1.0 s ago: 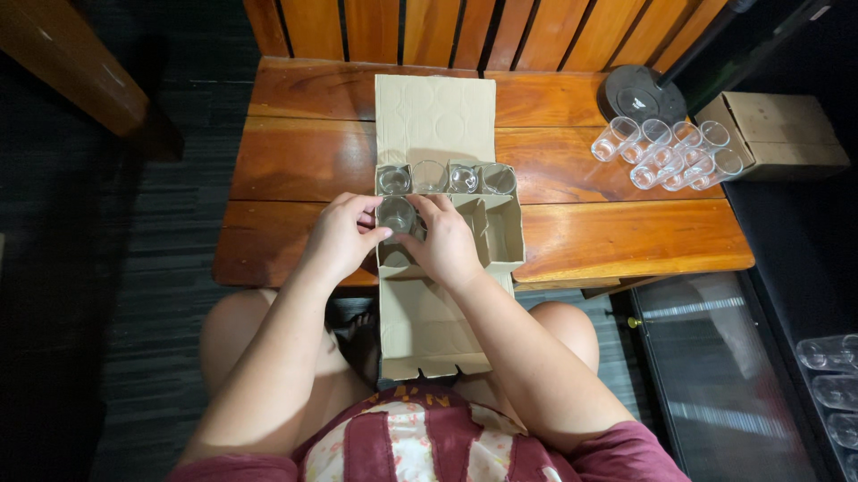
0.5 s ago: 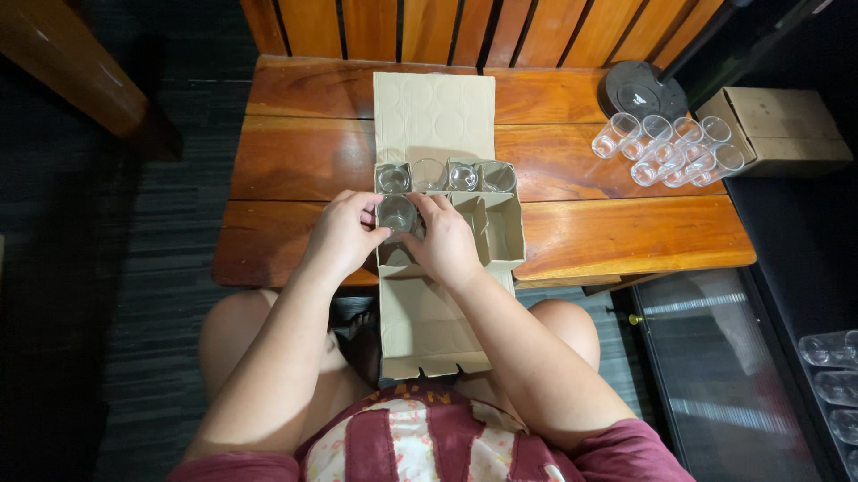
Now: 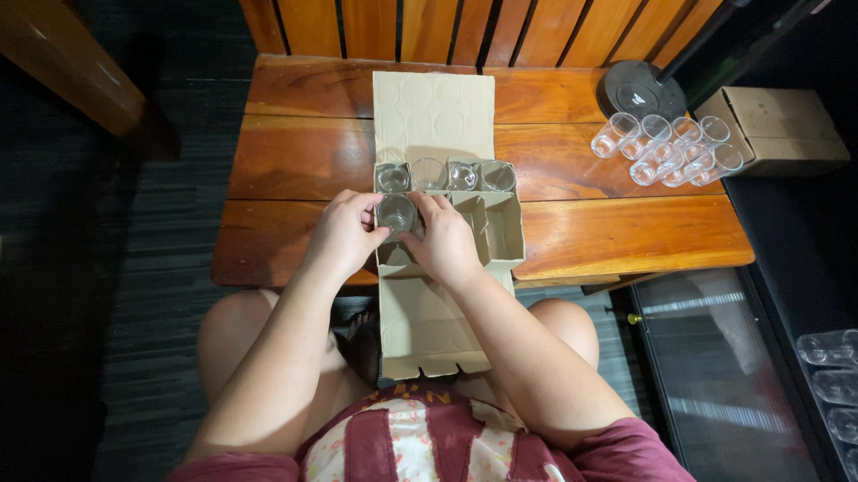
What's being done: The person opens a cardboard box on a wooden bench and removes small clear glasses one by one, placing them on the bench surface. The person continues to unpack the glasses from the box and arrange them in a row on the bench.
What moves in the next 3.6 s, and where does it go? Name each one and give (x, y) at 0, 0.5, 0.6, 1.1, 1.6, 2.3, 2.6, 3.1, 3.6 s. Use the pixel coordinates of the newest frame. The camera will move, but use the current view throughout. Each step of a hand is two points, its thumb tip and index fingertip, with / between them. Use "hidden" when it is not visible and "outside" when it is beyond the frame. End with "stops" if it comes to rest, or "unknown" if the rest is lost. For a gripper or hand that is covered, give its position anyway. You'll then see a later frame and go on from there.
small clear glass: (394, 213) (395, 215) (395, 214) (398, 213) (472, 182) (611, 166) (620, 158) stops
left hand: (385, 233)/(381, 200) (385, 233)/(380, 201) (385, 233)/(380, 201) (391, 234)/(382, 197) (465, 209)/(459, 160) (606, 187)/(614, 150) (612, 182)/(606, 154) (625, 172)/(612, 146) (626, 172)/(616, 146)
right hand: (404, 240)/(411, 197) (404, 242)/(414, 203) (402, 242)/(414, 204) (401, 236)/(418, 201) (463, 207)/(489, 170) (601, 181)/(636, 167) (605, 179)/(637, 163) (611, 172)/(638, 160) (613, 170)/(637, 163)

